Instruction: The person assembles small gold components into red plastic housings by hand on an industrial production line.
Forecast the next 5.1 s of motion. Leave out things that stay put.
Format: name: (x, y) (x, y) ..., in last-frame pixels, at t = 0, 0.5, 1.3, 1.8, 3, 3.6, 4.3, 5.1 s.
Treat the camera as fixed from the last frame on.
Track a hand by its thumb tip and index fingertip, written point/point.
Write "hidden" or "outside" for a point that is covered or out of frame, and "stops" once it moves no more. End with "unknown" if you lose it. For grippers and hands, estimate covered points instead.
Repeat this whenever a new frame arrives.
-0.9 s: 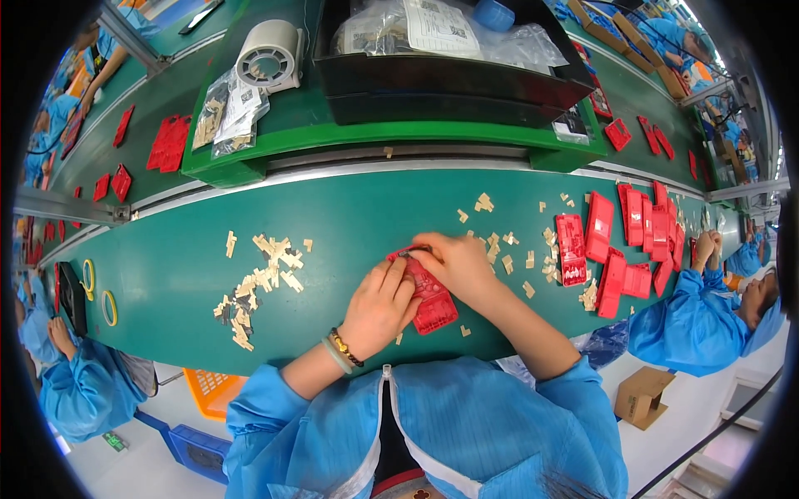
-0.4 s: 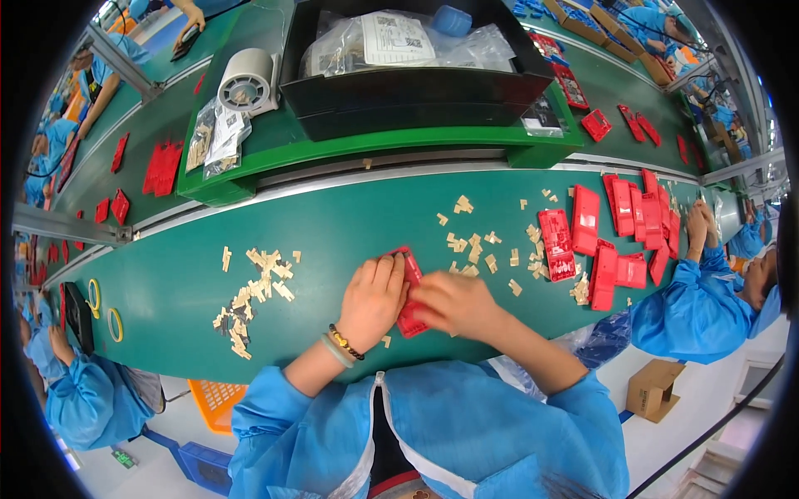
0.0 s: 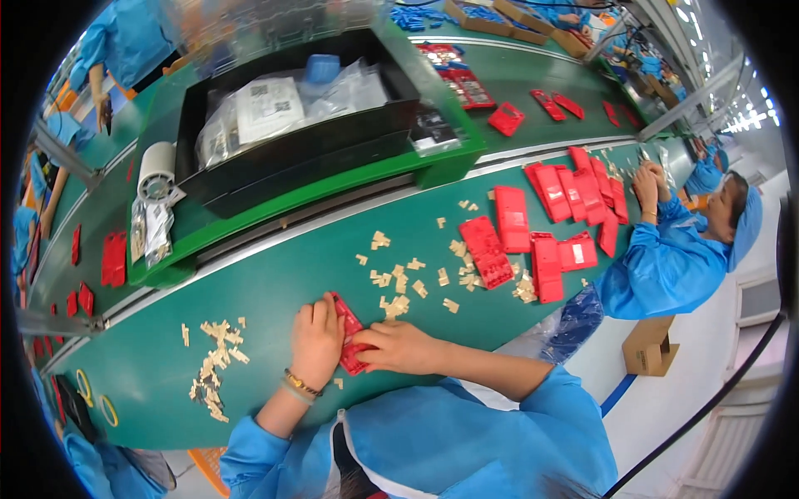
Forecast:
red plastic housing: (347, 334) (312, 234) hidden hidden hidden hidden hidden hidden
red plastic housing: (512, 218) (512, 218) (503, 187) (432, 263) (344, 354) (344, 354) (337, 326) (343, 341)
small gold component: hidden hidden hidden (201, 325) (289, 339) (319, 326) (314, 320) (307, 313)
left hand: (342, 320)/(330, 295) (274, 325)/(250, 286) (214, 353)/(208, 347) (218, 355)/(211, 347) (294, 336)/(279, 334) (326, 324)/(313, 327) (321, 346)/(315, 345) (298, 340)/(295, 334)
right hand: (371, 370)/(365, 357) (330, 267)/(331, 262) (497, 204)/(513, 178) (436, 262)/(421, 231) (295, 339)/(292, 337) (330, 330)/(320, 319) (326, 355)/(319, 332) (326, 334)/(317, 320)

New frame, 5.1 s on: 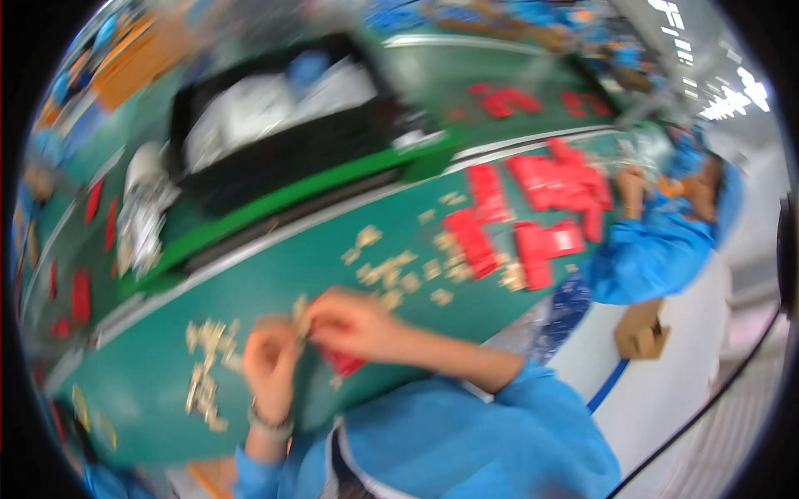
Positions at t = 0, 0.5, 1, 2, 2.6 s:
small gold component: hidden hidden hidden (255, 329) (324, 320)
left hand: (293, 341)/(289, 335) (304, 307)/(300, 283) (287, 292)/(284, 288) (261, 322)/(262, 322) (328, 318)/(316, 291)
right hand: (321, 333)/(311, 319) (444, 269)/(447, 246) (539, 219)/(550, 196) (502, 211)/(501, 195) (332, 320)/(326, 312)

